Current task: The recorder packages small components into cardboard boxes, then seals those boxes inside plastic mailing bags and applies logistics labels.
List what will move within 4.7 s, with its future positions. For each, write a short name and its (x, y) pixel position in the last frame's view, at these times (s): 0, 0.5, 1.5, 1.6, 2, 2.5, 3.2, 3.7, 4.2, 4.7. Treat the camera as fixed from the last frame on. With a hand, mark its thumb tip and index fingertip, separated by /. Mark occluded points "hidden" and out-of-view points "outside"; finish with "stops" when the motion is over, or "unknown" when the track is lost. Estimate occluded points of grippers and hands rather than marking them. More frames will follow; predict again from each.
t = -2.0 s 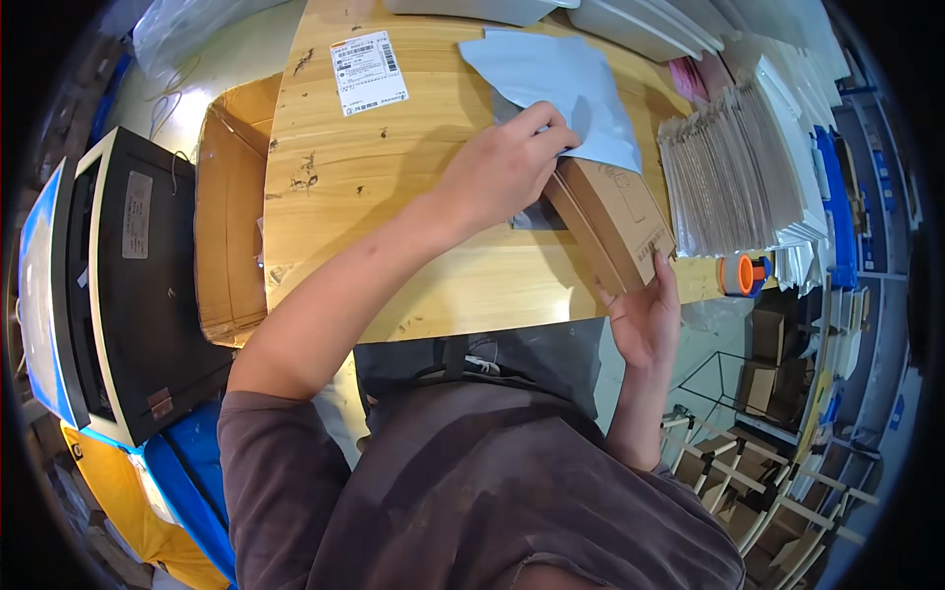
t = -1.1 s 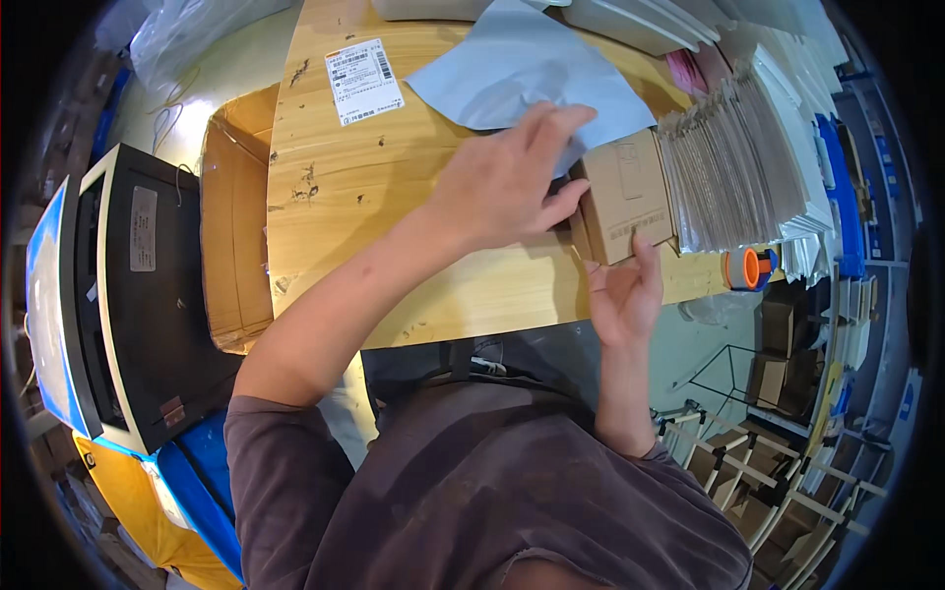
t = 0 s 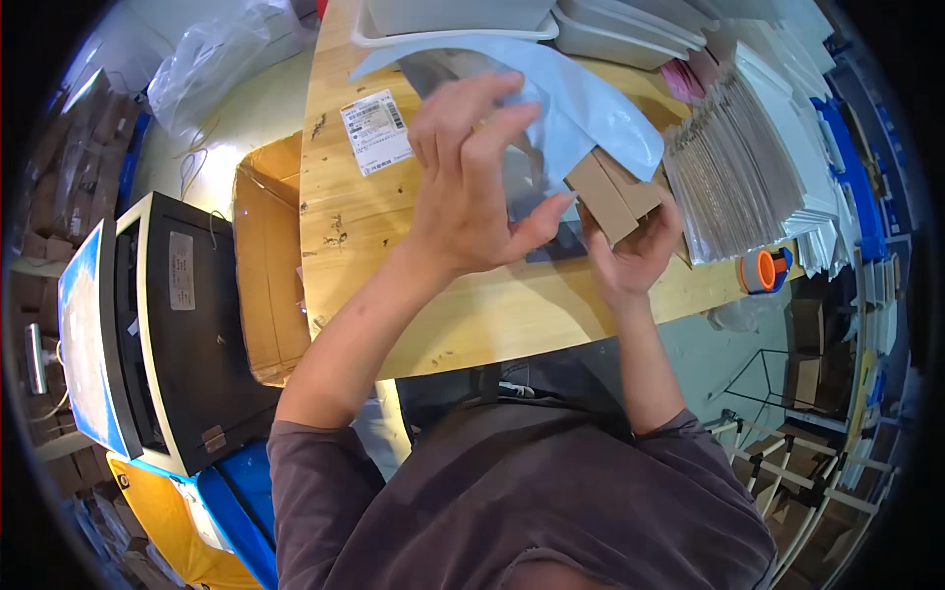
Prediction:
brown cardboard box: (613, 192) (538, 168) (585, 119) (584, 120) hidden hidden hidden hidden hidden hidden
light blue plastic mailing bag: (554, 103) (480, 109) outside outside (538, 2) (524, 36) (587, 101) (592, 204) (594, 239) (585, 265)
left hand: (561, 176)/(565, 124) (491, 165)/(517, 106) (522, 168)/(507, 134) (521, 162)/(506, 134) (544, 225)/(542, 195) (613, 133)/(631, 112) (555, 242)/(544, 234) (545, 342)/(540, 352) (546, 355)/(552, 366) (524, 386)/(534, 394)
right hand: (584, 223)/(645, 181) (546, 175)/(540, 130) (584, 106)/(589, 113) (589, 107)/(591, 110) (600, 110)/(599, 99) (523, 140)/(531, 100) (585, 110)/(563, 91) (618, 232)/(603, 210) (566, 339)/(561, 325) (762, 309)/(754, 307)

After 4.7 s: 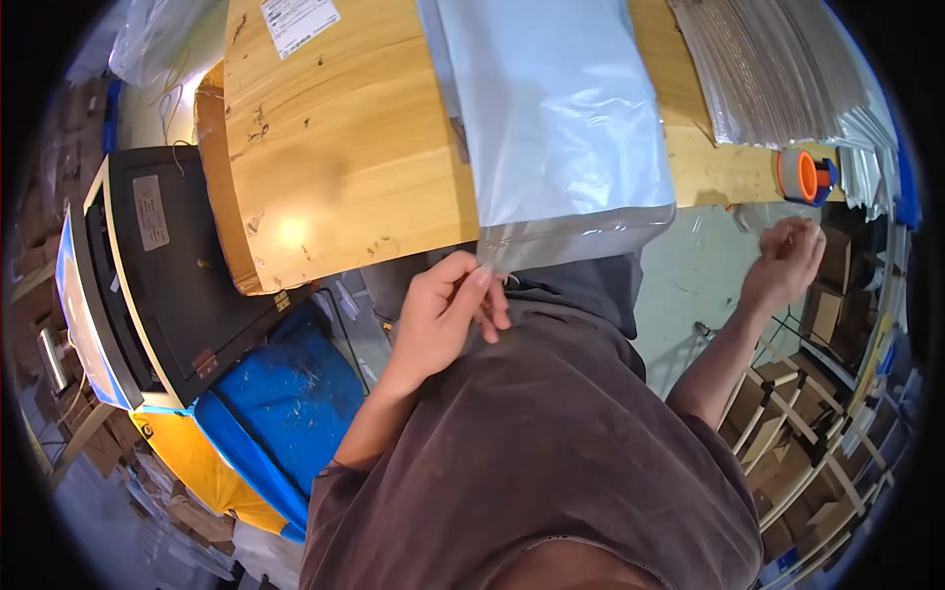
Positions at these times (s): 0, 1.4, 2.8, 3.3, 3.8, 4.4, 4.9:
light blue plastic mailing bag: (561, 125) (559, 60) (527, 69) stops
white shipping label: (300, 18) (300, 18) (257, 18) outside outside outside outside
left hand: (488, 279)/(502, 289) (537, 97)/(515, 33) (232, 13)/(221, 29) outside outside (470, 9)/outside outside
right hand: (799, 224)/(790, 218) (648, 96)/(663, 67) outside outside outside outside outside

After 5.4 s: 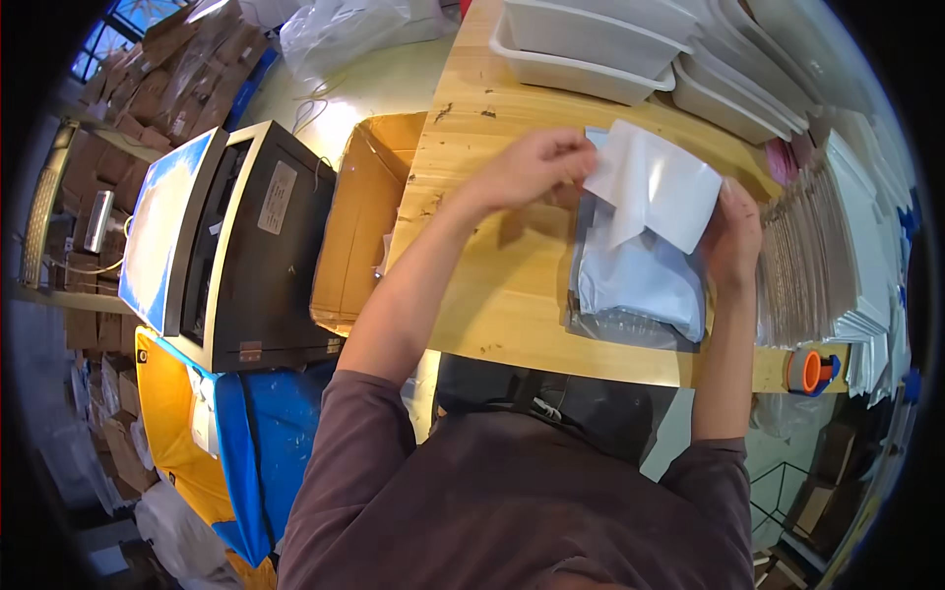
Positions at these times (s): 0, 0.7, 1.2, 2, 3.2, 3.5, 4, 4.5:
light blue plastic mailing bag: (641, 268) (641, 268) (641, 268) (641, 268) (642, 267) (649, 266) (194, 151) (150, 238)
white shipping label: (664, 184) (656, 216) (673, 227) (757, 186) (666, 267) (670, 269) (194, 149) hidden
label backing paper: (620, 180) (633, 179) (628, 201) (327, 158) hidden hidden hidden hidden
left hand: (591, 165)/(592, 167) (632, 215)/(618, 209) (615, 212)/(607, 205) (386, 97)/(407, 96) (616, 310)/(661, 225) (617, 315)/(671, 216) (222, 173)/(157, 173) (137, 251)/(120, 267)
right hand: (723, 188)/(702, 186) (685, 201)/(665, 204) (705, 202)/(684, 204) (784, 226)/(761, 194) (662, 317)/(692, 283) (679, 320)/(705, 288) (672, 321)/(683, 291) (669, 324)/(675, 299)

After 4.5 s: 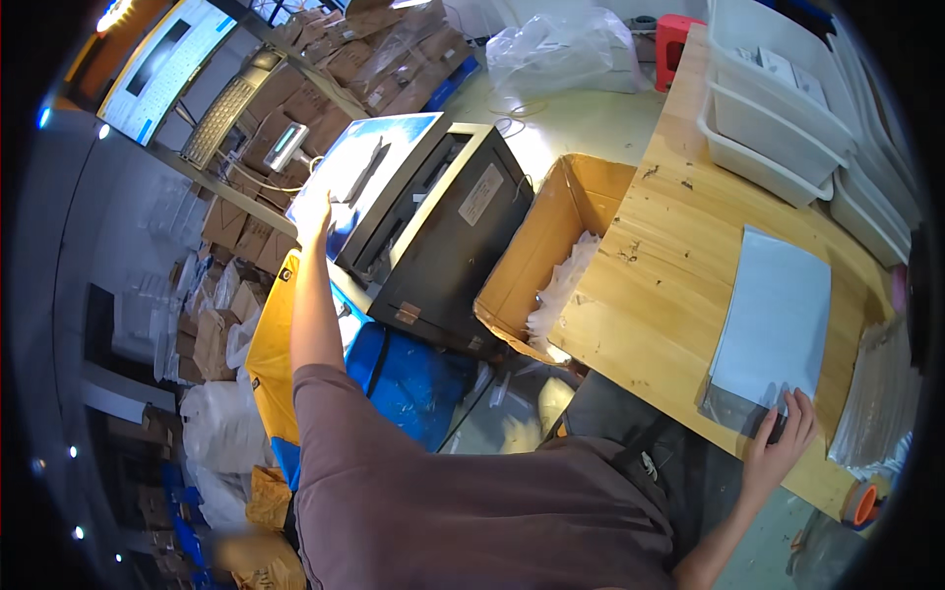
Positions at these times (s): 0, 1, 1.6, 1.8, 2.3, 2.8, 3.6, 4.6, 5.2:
white plastic tray: (783, 71) (783, 71) (802, 62) (803, 45) (802, 158) (812, 161) (878, 317) hidden hidden
white shipping label: hidden hidden hidden hidden (708, 108) (797, 232) hidden (776, 237) (783, 246)
small black-and-white product box: hidden hidden hidden hidden (780, 146) (806, 275) hidden (754, 200) (754, 200)
small black-and-white product box: hidden hidden hidden hidden (838, 186) (852, 284) hidden (804, 259) (804, 259)
small black-and-white product box: hidden hidden hidden hidden (797, 246) (831, 330) hidden (846, 367) (846, 367)
left hand: (325, 185)/(300, 191) (287, 207)/(284, 202) (724, 5)/(714, 16) outside (655, 197)/(647, 189) (685, 237)/(691, 260) (735, 495)/(751, 468) (733, 251)/(745, 216) (740, 255)/(754, 223)
right hand: (775, 415)/(787, 393) (761, 417)/(774, 398) (759, 410)/(780, 393) (759, 405)/(778, 391) (763, 408)/(779, 395) (764, 410)/(780, 396) (754, 539)/(809, 473) unknown

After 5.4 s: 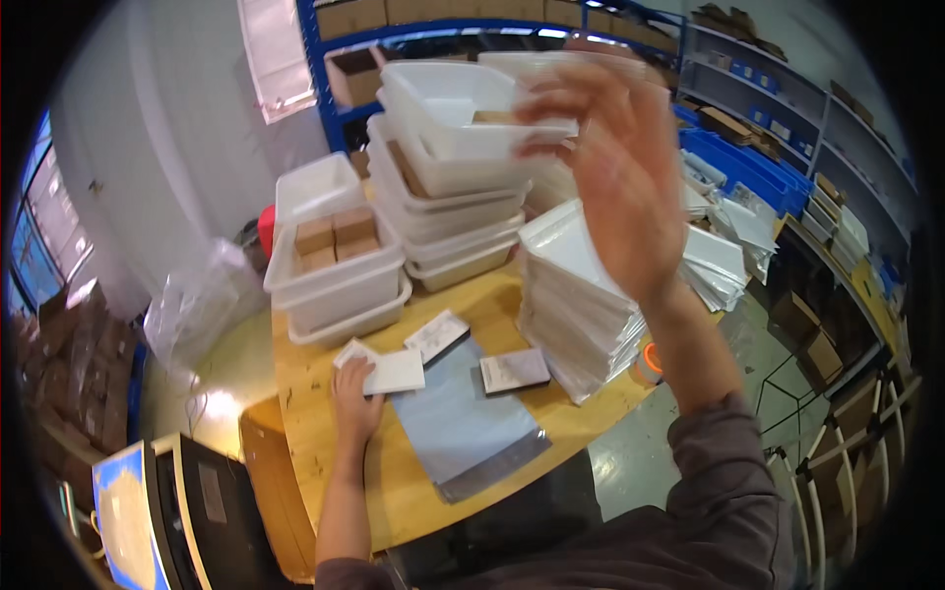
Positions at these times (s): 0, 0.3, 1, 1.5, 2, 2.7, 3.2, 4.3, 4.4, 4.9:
white shipping label: (393, 372) (404, 370) (401, 339) (321, 396) stops
small black-and-white product box: (354, 354) (354, 354) (354, 354) (354, 354) (361, 359) (374, 360) (342, 351) (416, 379) stops
small black-and-white product box: (437, 336) (435, 334) (436, 322) (436, 322) (429, 351) (434, 338) (415, 347) (381, 362) stops
small black-and-white product box: (514, 370) (514, 370) (514, 370) (498, 370) (427, 334) (458, 352) (432, 364) (384, 370) stops
left hand: (380, 388)/(373, 365) (380, 379)/(377, 364) (397, 381)/(400, 371) (301, 394)/(294, 389) (398, 379)/(389, 358) (373, 361)/(360, 344) (336, 358)/(317, 341) (423, 392)/(411, 350) (423, 389)/(411, 350) (409, 386)/(400, 346)
right hand: (548, 159)/(543, 68) (422, 349)/(412, 326) (432, 359)/(420, 344) (507, 381)/(490, 338) (460, 335)/(431, 304) (471, 358)/(460, 308) (452, 376)/(432, 329) (447, 360)/(417, 352) (447, 360)/(417, 351) (443, 362)/(427, 328)

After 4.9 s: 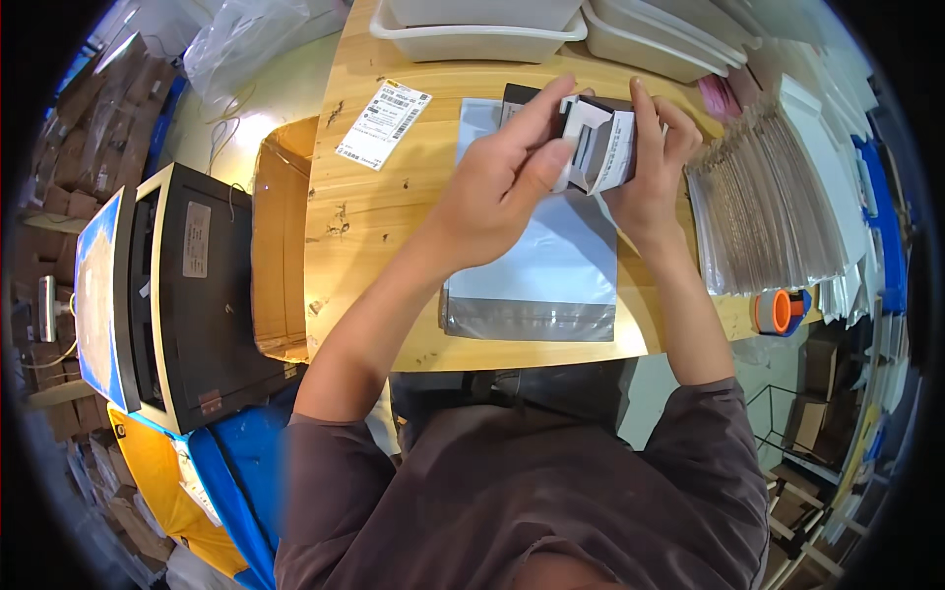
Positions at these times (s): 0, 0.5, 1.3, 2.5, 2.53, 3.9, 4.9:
small black-and-white product box: (594, 145) (578, 145) (564, 157) (622, 351) (623, 350) (590, 336) (632, 298)
small black-and-white product box: (520, 96) (520, 96) (565, 104) (665, 310) (668, 309) (619, 279) (670, 277)
small black-and-white product box: (514, 112) (514, 112) (563, 127) (648, 326) (651, 326) (613, 302) (660, 285)
light blue plastic mailing bag: (534, 236) (534, 236) (534, 236) (536, 213) (535, 213) (523, 211) (535, 206)
left hand: (556, 153)/(562, 88) (576, 167)/(548, 91) (538, 175)/(517, 89) (550, 274)/(546, 263) (549, 272)/(546, 261) (573, 200)/(571, 190) (580, 234)/(597, 209)
right hand: (592, 144)/(614, 86) (584, 147)/(587, 91) (567, 181)/(591, 86) (622, 377)/(689, 332) (624, 377)/(690, 331) (598, 361)/(651, 290) (627, 318)/(687, 271)

